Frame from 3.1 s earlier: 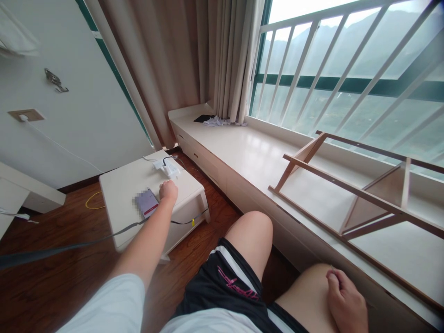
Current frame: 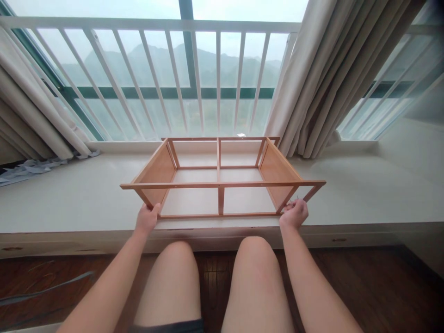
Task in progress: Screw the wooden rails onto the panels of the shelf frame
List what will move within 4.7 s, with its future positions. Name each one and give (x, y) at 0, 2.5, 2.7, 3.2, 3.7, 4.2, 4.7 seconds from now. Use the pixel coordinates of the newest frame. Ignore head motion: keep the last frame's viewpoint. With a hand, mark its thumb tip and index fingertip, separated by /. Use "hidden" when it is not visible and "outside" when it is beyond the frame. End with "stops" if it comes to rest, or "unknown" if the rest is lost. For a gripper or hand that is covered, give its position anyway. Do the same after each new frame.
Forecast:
wooden shelf frame: (220, 178) (216, 172) (217, 173) (217, 173) (217, 173) (219, 165) (218, 164)
small metal screw: hidden hidden hidden hidden (284, 255) (221, 141) (215, 148)
silver hex key: (290, 204) (294, 125) (278, 216) (286, 296) (287, 270) hidden hidden
left hand: (159, 204)/(157, 203) (139, 125)/(144, 126) (181, 216)/(189, 224) (199, 261)/(205, 260) (207, 175)/(205, 163) (205, 152)/(209, 149) (204, 152)/(209, 149)
right hand: (298, 200)/(296, 207) (304, 120)/(298, 135) (281, 212)/(275, 218) (289, 291)/(282, 281) (289, 259)/(284, 248) (229, 144)/(225, 144) (220, 145)/(219, 150)

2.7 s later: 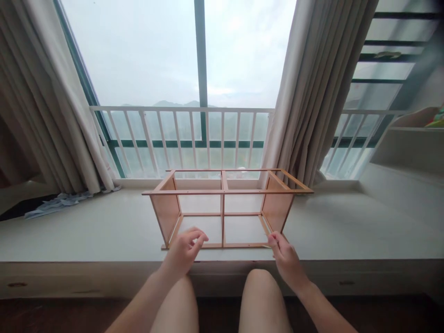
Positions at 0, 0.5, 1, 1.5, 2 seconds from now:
small metal screw: hidden hidden (278, 276) (229, 188) (224, 190)
silver hex key: (270, 241) (286, 324) (281, 289) hidden hidden
left hand: (205, 236)/(208, 245) (213, 278)/(217, 281) (218, 209)/(216, 200) (217, 193)/(220, 191) (217, 194)/(220, 191)
right hand: (271, 238)/(268, 244) (287, 316)/(283, 312) (281, 278)/(278, 270) (234, 190)/(231, 189) (228, 189)/(227, 191)

